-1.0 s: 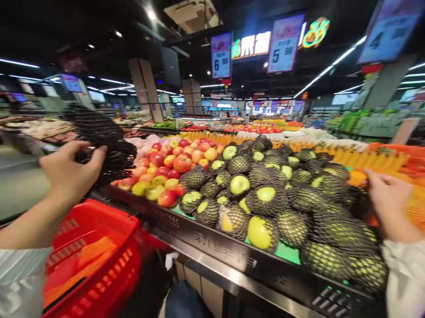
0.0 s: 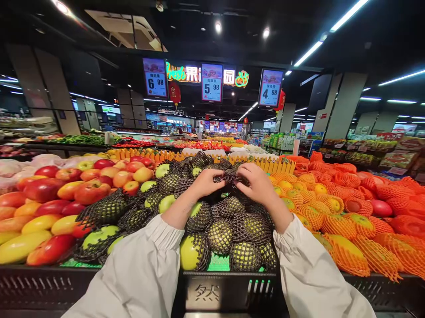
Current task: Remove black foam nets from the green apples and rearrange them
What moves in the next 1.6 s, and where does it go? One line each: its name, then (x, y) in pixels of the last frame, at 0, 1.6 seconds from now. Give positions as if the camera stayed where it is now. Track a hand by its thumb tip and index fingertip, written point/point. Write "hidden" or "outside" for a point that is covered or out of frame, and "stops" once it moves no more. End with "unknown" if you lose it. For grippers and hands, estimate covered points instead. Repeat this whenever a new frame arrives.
bunch of black foam nets: (230, 179) (216, 165)
left hand: (225, 181)/(225, 183) (213, 161)/(214, 159)
right hand: (236, 180)/(235, 176) (227, 161)/(227, 162)

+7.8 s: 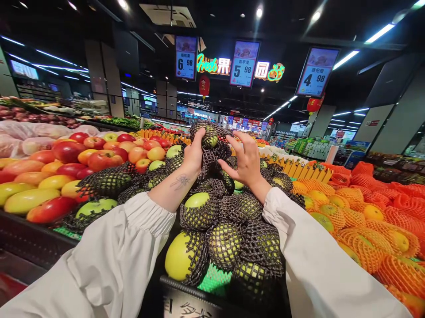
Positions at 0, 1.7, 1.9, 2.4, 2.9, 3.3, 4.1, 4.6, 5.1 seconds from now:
bunch of black foam nets: (211, 161) (225, 161) (225, 161) (232, 163) (229, 165) (228, 166) (225, 167) (227, 168) (228, 165)
green apple in black net: (209, 136) (261, 167) (260, 167) hidden hidden hidden hidden hidden hidden
left hand: (207, 128)/(211, 135) (227, 149)/(224, 156) (228, 149)/(225, 156) (230, 160)/(235, 156) (233, 161)/(227, 161) (223, 162)/(231, 158) (223, 162)/(224, 149) (224, 163)/(226, 152) (224, 163)/(227, 153)
right hand: (220, 160)/(223, 134) (258, 179)/(268, 167) (260, 179)/(267, 169) (245, 162)/(244, 145) (248, 158)/(249, 156) (251, 149)/(252, 150) (258, 146)/(249, 149) (251, 152)/(256, 146) (243, 161)/(242, 162)

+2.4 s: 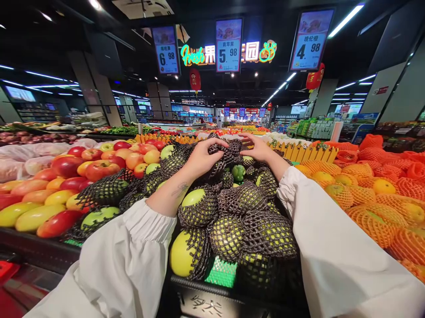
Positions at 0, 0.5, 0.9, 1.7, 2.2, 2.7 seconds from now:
left hand: (222, 152)/(228, 147) (226, 152)/(220, 153) (217, 155)/(225, 150) (216, 155)/(217, 142) (218, 157)/(220, 145) (218, 157)/(221, 145)
right hand: (241, 152)/(238, 135) (244, 148)/(245, 145) (246, 138)/(246, 139) (250, 133)/(242, 138) (246, 141)/(251, 134) (238, 151)/(237, 153)

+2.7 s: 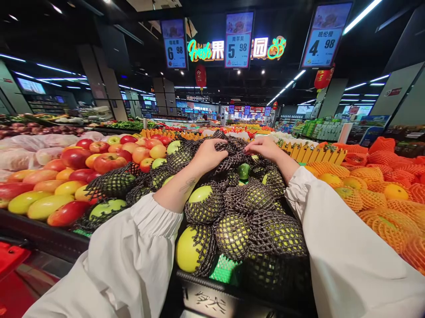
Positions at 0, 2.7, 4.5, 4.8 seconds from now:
bunch of black foam nets: (230, 155) (231, 167) (223, 174) (223, 174)
green apple: (244, 171) hidden (238, 144) (240, 140)
black foam net sleeve: (238, 147) (236, 161) (229, 147) (228, 144)
left hand: (225, 154)/(228, 143) (228, 160)/(239, 155) (215, 135)/(214, 140) (218, 135)/(217, 140)
right hand: (245, 149)/(244, 151) (245, 179)/(241, 172) (235, 150)/(235, 142) (230, 147)/(236, 131)

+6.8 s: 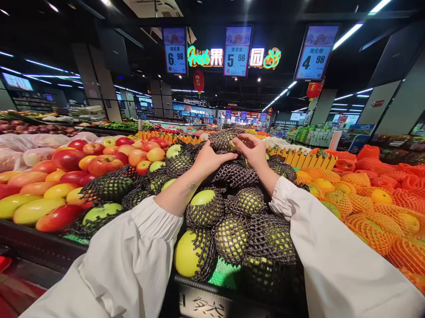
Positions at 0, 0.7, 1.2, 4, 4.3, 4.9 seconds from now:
bunch of black foam nets: (232, 174) (232, 174) (237, 177) (226, 180) (228, 161) (211, 119)
green apple: (228, 143) (246, 137) (277, 152) hidden hidden hidden
black foam net sleeve: (224, 142) (241, 138) (271, 153) hidden hidden hidden
left hand: (237, 155)/(229, 141) (237, 166)/(226, 140) (236, 164)/(229, 148) (243, 185)/(236, 186) (241, 167)/(238, 170) (216, 135)/(214, 135)
right hand: (240, 133)/(241, 138) (235, 134)/(246, 124) (269, 147)/(286, 143) (236, 167)/(239, 165) (250, 157)/(252, 141) (245, 144)/(255, 141)

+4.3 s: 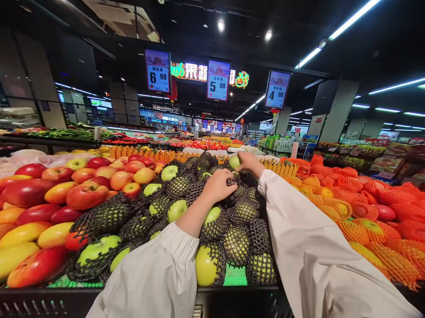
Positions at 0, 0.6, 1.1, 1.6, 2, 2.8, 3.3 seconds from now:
bunch of black foam nets: (230, 184) (215, 155) (223, 170) (222, 176) (216, 170) (227, 168) (227, 167)
left hand: (235, 184)/(232, 186) (215, 160)/(212, 160) (221, 167)/(219, 161) (223, 169)/(223, 161) (215, 162)/(211, 162) (226, 168)/(224, 165) (223, 169)/(229, 163)
right hand: (237, 172)/(237, 158) (234, 163)/(241, 159) (248, 153)/(245, 156) (241, 168)/(231, 163) (235, 164)/(234, 156) (229, 178)/(228, 159) (230, 179)/(228, 163)

